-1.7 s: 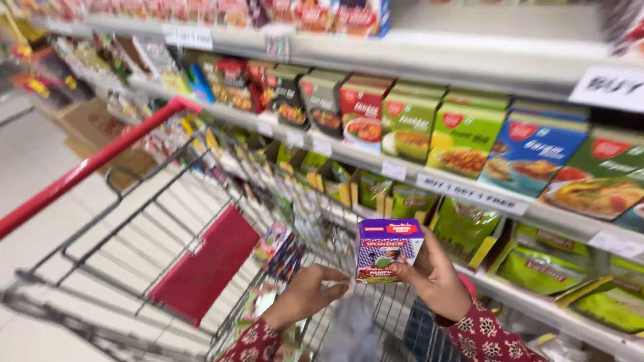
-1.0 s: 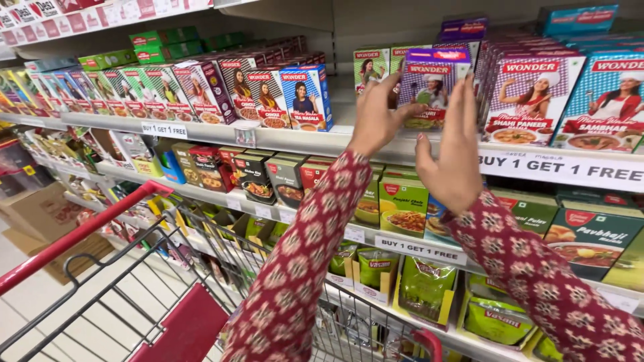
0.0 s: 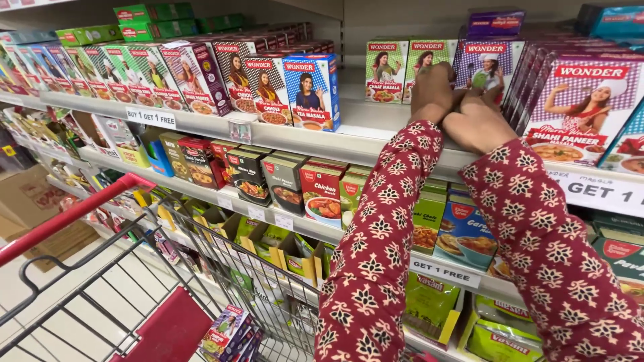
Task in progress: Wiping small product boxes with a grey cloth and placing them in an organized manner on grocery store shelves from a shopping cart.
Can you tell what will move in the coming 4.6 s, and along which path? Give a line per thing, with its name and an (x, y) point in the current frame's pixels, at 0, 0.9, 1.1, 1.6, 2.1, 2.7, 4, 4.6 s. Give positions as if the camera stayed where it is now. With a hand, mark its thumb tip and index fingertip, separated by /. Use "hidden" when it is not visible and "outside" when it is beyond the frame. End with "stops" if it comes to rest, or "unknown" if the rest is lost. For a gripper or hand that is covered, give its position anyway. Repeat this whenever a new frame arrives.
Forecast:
left hand: (466, 91)/(451, 78) (464, 92)/(450, 88) (463, 95)/(449, 89) (463, 96)/(448, 87) (362, 241)/(359, 234) outside outside outside
right hand: (449, 116)/(461, 99) (449, 122)/(467, 108) (449, 121)/(465, 106) (457, 118)/(461, 101) (365, 299)/(356, 303) outside/(275, 355) outside outside

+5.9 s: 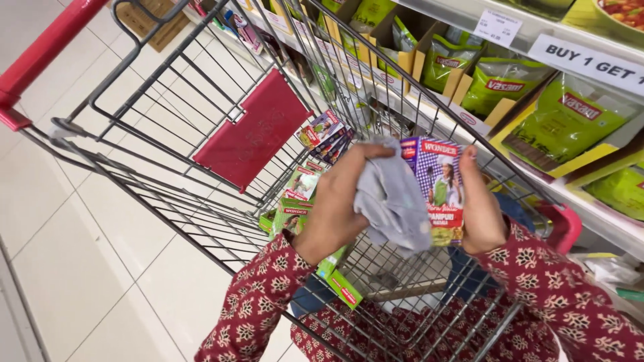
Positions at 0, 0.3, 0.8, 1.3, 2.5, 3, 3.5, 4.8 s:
grey cloth: (392, 199) (376, 180) (397, 259) (369, 219) hidden hidden hidden (370, 249)
purple Wonder panipuri masala box: (435, 191) (424, 209) (434, 215) (450, 179) hidden hidden hidden hidden
left hand: (385, 210)/(388, 151) (379, 187)/(391, 156) (406, 199)/(426, 215) (380, 201)/(380, 195) unknown
right hand: (471, 150)/(422, 162) (466, 160)/(417, 153) (488, 192)/(450, 177) (482, 175)/(479, 150) unknown

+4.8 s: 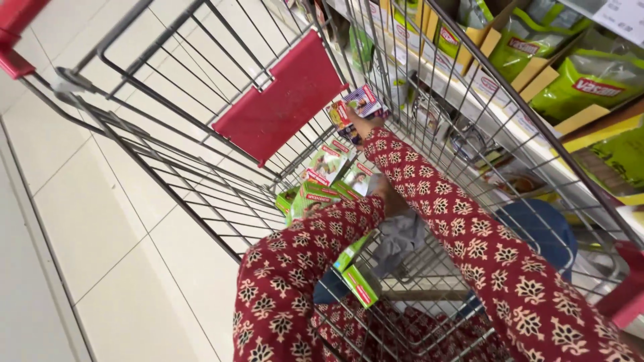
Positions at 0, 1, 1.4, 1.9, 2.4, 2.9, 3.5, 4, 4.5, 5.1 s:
grey cloth: (399, 241) (386, 229) (439, 200) (419, 246) (431, 195) (438, 266) (460, 194) (433, 302) (447, 312) (441, 285)
purple Wonder panipuri masala box: (356, 109) (421, 130) (461, 185) (461, 188) (487, 155) (487, 189) (480, 144) (473, 211) (501, 218) (622, 178)
left hand: (417, 206)/(420, 196) (382, 192)/(382, 181) (434, 189)/(454, 156) (422, 181)/(445, 140) (485, 260)/(527, 209) (455, 193)/(428, 159) (498, 258)/(541, 246) (428, 168)/(453, 169) (450, 195)/(480, 207) (545, 198)/(553, 158)
right hand: (349, 120)/(372, 130) (431, 139)/(437, 122) (454, 207)/(461, 168) (456, 212)/(468, 176) (525, 181)/(477, 167) (549, 179)/(483, 158) (519, 180)/(472, 172) (528, 181)/(480, 162) (579, 189)/(527, 161) outside

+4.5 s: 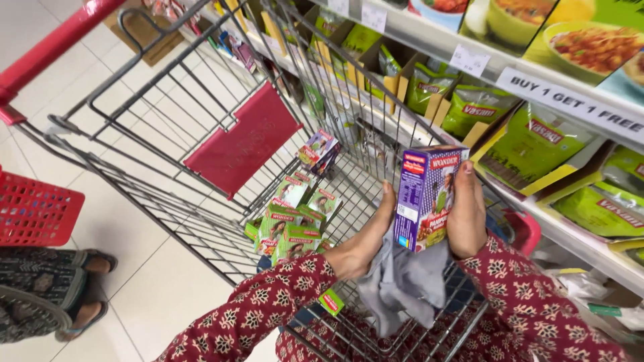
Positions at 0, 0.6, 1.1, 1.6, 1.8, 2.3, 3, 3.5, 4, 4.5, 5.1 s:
grey cloth: (402, 284) (399, 256) stops
purple Wonder panipuri masala box: (427, 197) (477, 143) hidden outside outside outside outside outside outside outside outside
left hand: (385, 184)/(416, 196) (433, 163)/(441, 141) outside outside outside outside outside outside outside outside outside
right hand: (469, 163)/(437, 152) (512, 135)/(516, 91) unknown

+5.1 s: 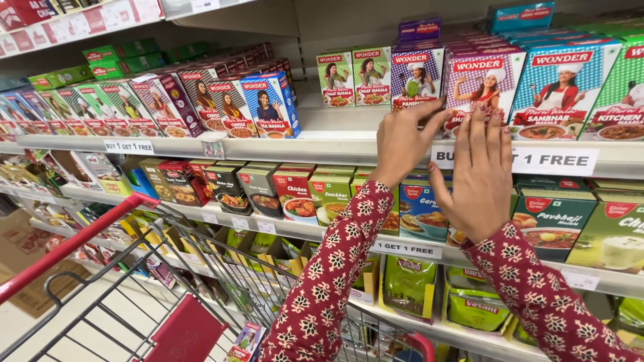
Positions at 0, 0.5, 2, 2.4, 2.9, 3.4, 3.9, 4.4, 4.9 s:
purple Wonder panipuri masala box: hidden hidden (249, 344) (250, 352) outside outside outside outside outside
left hand: (450, 112)/(440, 100) (380, 257)/(377, 252) outside outside outside outside outside outside outside
right hand: (433, 163)/(469, 115) (387, 280)/(387, 282) (252, 352)/(265, 349) (260, 357)/(263, 356) outside outside outside outside outside

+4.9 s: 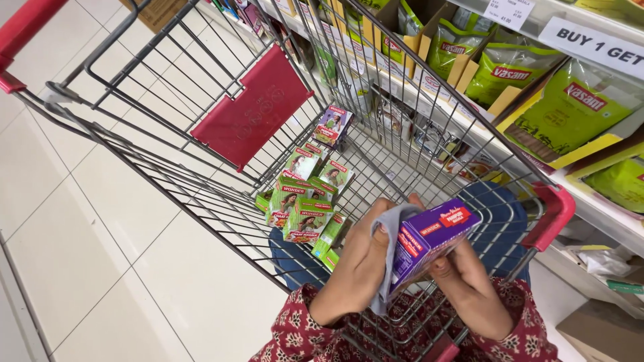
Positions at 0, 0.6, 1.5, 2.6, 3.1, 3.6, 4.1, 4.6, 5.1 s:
grey cloth: (389, 251) (403, 277) (375, 236) (375, 236) (375, 236) (375, 236) (359, 243) (337, 225) (329, 218)
purple Wonder panipuri masala box: (431, 239) (469, 219) outside hidden hidden hidden hidden hidden hidden
purple Wonder panipuri masala box: (331, 125) (331, 125) (331, 125) (331, 125) (331, 125) (331, 125) (331, 125) (313, 121) (317, 134)
left hand: (387, 223)/(403, 219) (389, 218)/(395, 215) outside unknown
right hand: (432, 255)/(426, 211) (470, 238)/(463, 199) unknown

